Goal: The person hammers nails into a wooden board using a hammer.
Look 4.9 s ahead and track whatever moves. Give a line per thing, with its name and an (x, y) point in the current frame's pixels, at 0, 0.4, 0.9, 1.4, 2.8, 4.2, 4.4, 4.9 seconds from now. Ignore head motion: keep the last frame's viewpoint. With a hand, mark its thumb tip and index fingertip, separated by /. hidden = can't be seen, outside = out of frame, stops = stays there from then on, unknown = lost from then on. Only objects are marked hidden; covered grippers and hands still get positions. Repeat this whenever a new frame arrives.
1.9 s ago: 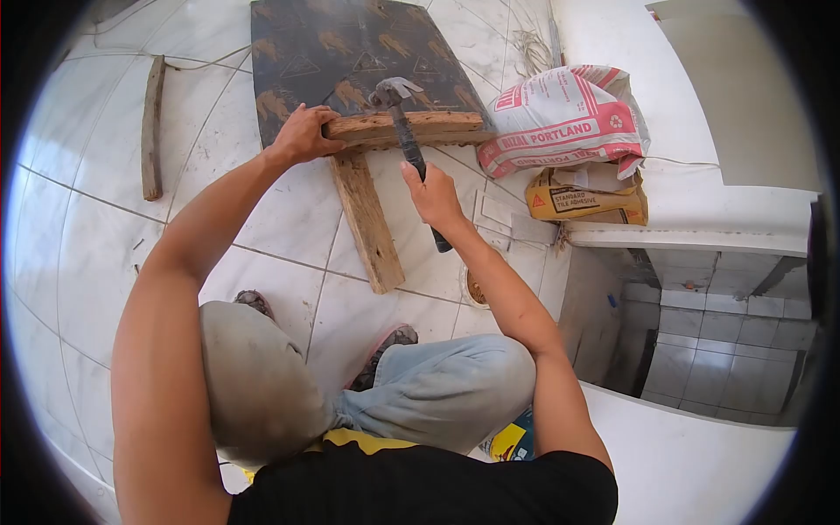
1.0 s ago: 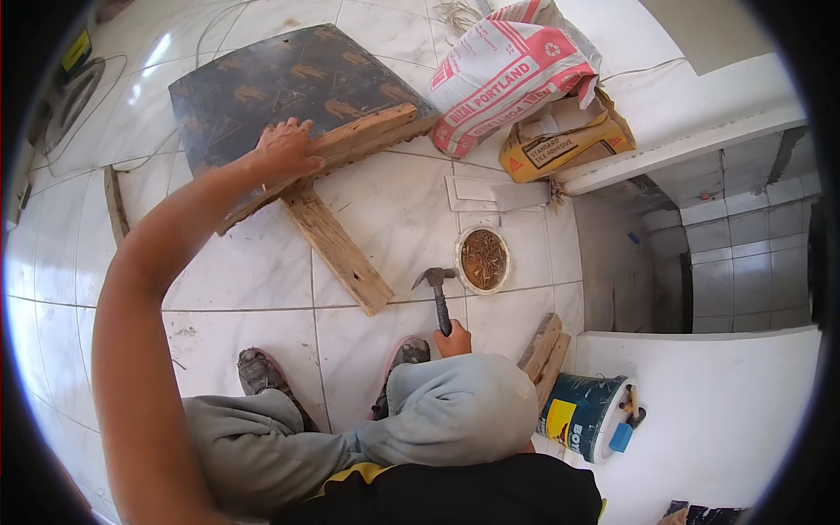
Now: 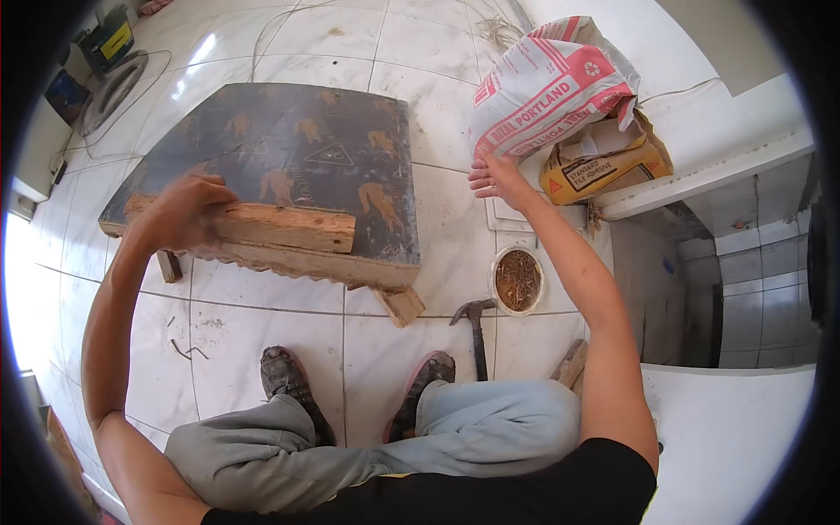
dark printed plywood board with battens: (282, 168) (293, 177) (417, 72) (427, 77) (334, 65) (425, 89) (428, 89) (420, 87)
long weathered wooden plank: (398, 302) (398, 302) (398, 302) (398, 302) (398, 302) (319, 218) (329, 210) (350, 205)
left hand: (211, 252)/(230, 208) (191, 283)/(201, 239) (251, 107)/(265, 88) (276, 30)/(284, 18) (256, 105)/(249, 102) (293, 61)/(303, 62) stops
right hand: (480, 148)/(475, 167) (400, 113)/(390, 118) (545, 53)/(538, 46) (473, 58)/(481, 58) (333, 78)/(326, 79) (394, 254)/(393, 214) (406, 233)/(403, 211) (410, 225)/(401, 239)

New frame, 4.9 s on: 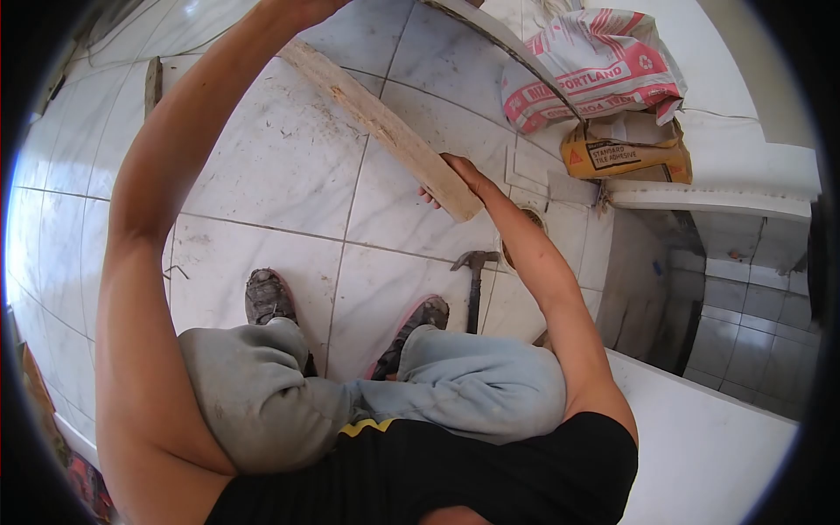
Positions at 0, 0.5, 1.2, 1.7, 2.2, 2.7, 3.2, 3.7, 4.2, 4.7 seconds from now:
dark printed plywood board with battens: (483, 24) (445, 10) (438, 22) (417, 45) (390, 59) (361, 93) (358, 111) stops
long weathered wooden plank: (381, 123) (363, 134) (344, 123) (340, 151) (335, 161) (334, 169) (336, 192) (335, 191) (345, 194) (342, 187)
left hand: outside outside outside outside/(321, 5) (302, 37)/(305, 42) (280, 110)/(281, 116) (301, 182)/(309, 166) (289, 133)/(287, 133) (295, 156)/(292, 152) (194, 143)/(195, 152)
right hand: (434, 159)/(420, 172) (416, 165)/(403, 185) (410, 190)/(423, 160) (405, 216)/(404, 192) (440, 217)/(440, 176) (438, 235)/(440, 194) (445, 239)/(439, 196) (448, 215)/(456, 191) (463, 205)/(461, 220) (480, 218)/(472, 222)

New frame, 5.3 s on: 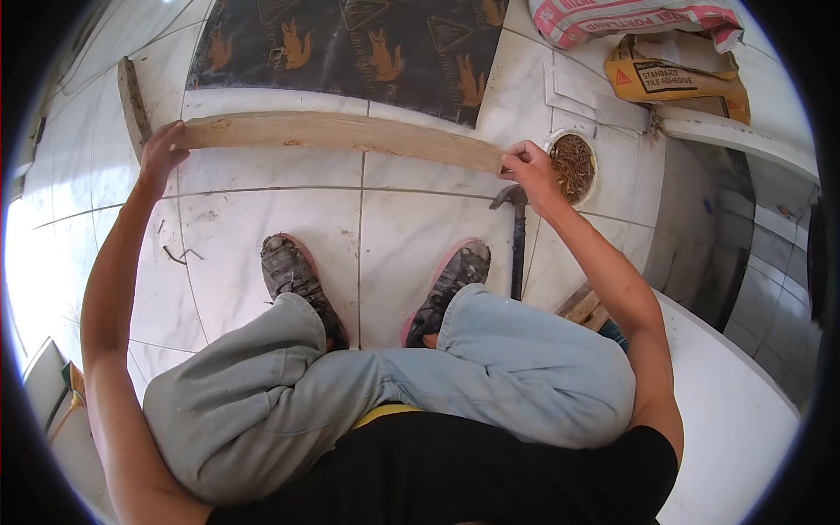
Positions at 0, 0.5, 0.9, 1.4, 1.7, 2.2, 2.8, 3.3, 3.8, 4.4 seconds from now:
dark printed plywood board with battens: (352, 42) (352, 42) (347, 26) (361, 26) (367, 36) (377, 2) outside outside outside outside
long weathered wooden plank: (341, 131) (341, 124) (342, 129) (342, 129) (342, 129) (366, 90) (376, 62) (365, 59) (378, 62) (376, 59)
left hand: (177, 125)/(185, 120) (175, 100)/(181, 105) (196, 77)/(194, 83) (161, 83)/(161, 97) (172, 122)/(160, 135) (205, 83)/(208, 95) (203, 76)/(208, 76) (202, 73)/(210, 73) (198, 79)/(205, 81) (194, 75)/(200, 78)
right hand: (503, 157)/(505, 156) (503, 123)/(498, 131) (479, 96)/(477, 110) (518, 96)/(515, 110) (510, 127)/(520, 131) (518, 89)/(516, 93) (531, 78)/(528, 68) (532, 77)/(530, 71) (537, 79)/(532, 73) (529, 77)/(533, 68)

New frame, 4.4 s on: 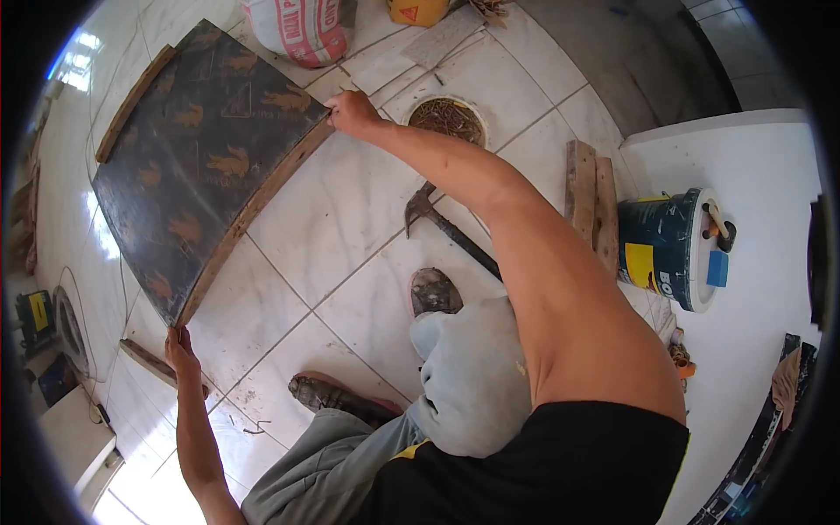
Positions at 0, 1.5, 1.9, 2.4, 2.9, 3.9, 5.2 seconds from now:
claw hammer with black handle: (458, 236) (458, 236) (458, 236) (458, 236) (458, 236) (449, 225) (385, 142)
dark printed plywood board with battens: (197, 151) (202, 165) (202, 165) (202, 165) (202, 165) (202, 165) (208, 172)
small bunch of nails: hidden (453, 125) (436, 136) (410, 154) (377, 176) (280, 117) (288, 147)
left hand: (166, 327)/(172, 322) (231, 194)/(231, 185) (225, 196)/(224, 188) (222, 199)/(221, 194) (347, 175)/(371, 158) (298, 105)/(293, 107) (299, 150)/(293, 136)
right hand: (327, 119)/(324, 109) (452, 130)/(448, 126) (451, 145)/(457, 140) (459, 145)/(465, 143) (376, 179)/(383, 182) (441, 238)/(449, 220) (368, 121)/(371, 142)

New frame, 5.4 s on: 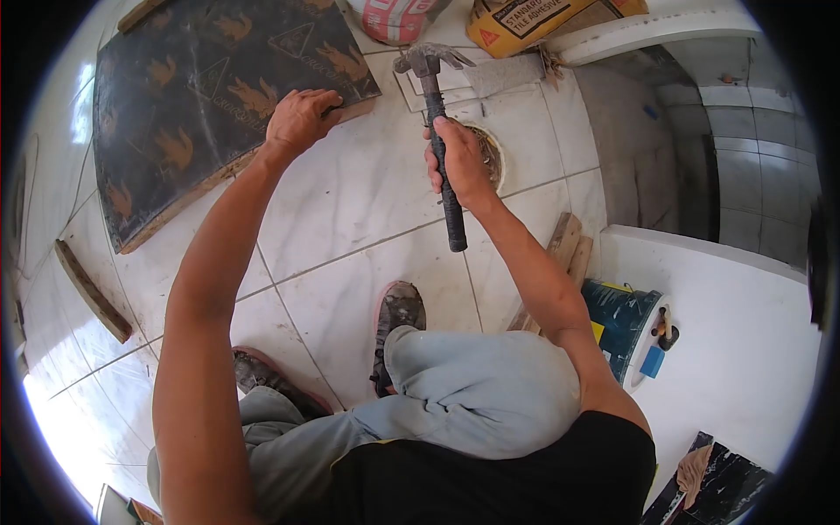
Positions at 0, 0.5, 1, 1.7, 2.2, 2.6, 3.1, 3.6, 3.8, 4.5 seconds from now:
claw hammer with black handle: (441, 142) (438, 133) (433, 147) (478, 72) (428, 114) (414, 123) (412, 135) (375, 121) (286, 189) (205, 235)
dark printed plywood board with battens: (220, 94) (221, 101) (222, 95) (219, 98) (218, 97) (215, 97) (200, 88) (157, 120) (156, 129) (134, 159)
long weathered wooden plank: (239, 163) (241, 166) (243, 163) (239, 165) (238, 164) (240, 164) (217, 181) stops
left hand: (336, 112)/(334, 101) (334, 113)/(335, 102) (334, 112)/(335, 102) (335, 113)/(336, 101) (334, 113)/(332, 104) (332, 114)/(331, 104) (324, 118)/(324, 109) (105, 237)/(119, 241) (107, 232)/(122, 229) (99, 247)/(107, 243)
right hand: (438, 122)/(425, 142) (429, 151)/(427, 132) (424, 153)/(431, 152) (490, 47)/(457, 76) (425, 105)/(415, 130) (404, 105)/(411, 132) (402, 117)/(412, 142) (370, 123)/(396, 122) (282, 207)/(293, 180) (204, 250)/(224, 226)

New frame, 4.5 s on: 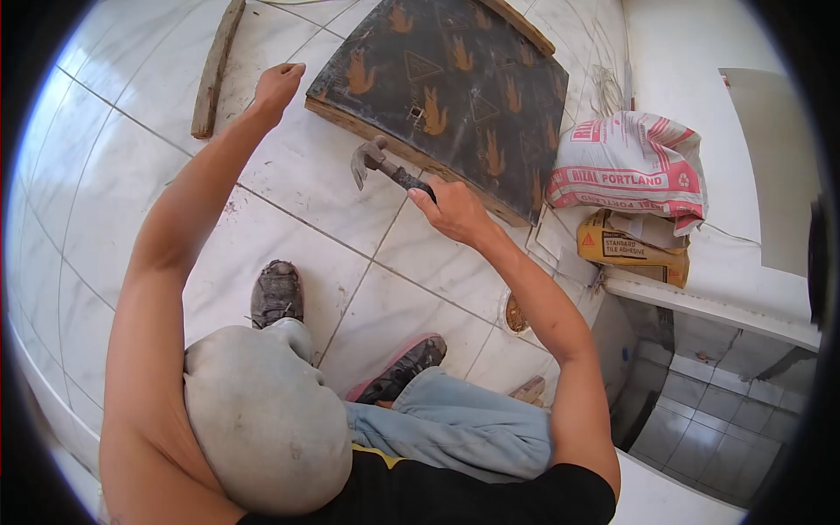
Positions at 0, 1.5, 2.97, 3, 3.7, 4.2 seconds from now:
claw hammer with black handle: (420, 189) (411, 160) (416, 164) (424, 164) (455, 156) (455, 153)
left hand: (302, 62)/(299, 69) (332, 76)/(334, 78) (334, 62)/(333, 83) (334, 62)/(333, 84) (327, 68)/(328, 86) (324, 70)/(323, 90)
right hand: (414, 196)/(433, 200) (405, 145)/(399, 167) (406, 163)/(417, 172) (411, 166)/(425, 171) (443, 177)/(462, 156) (446, 170)/(467, 160)

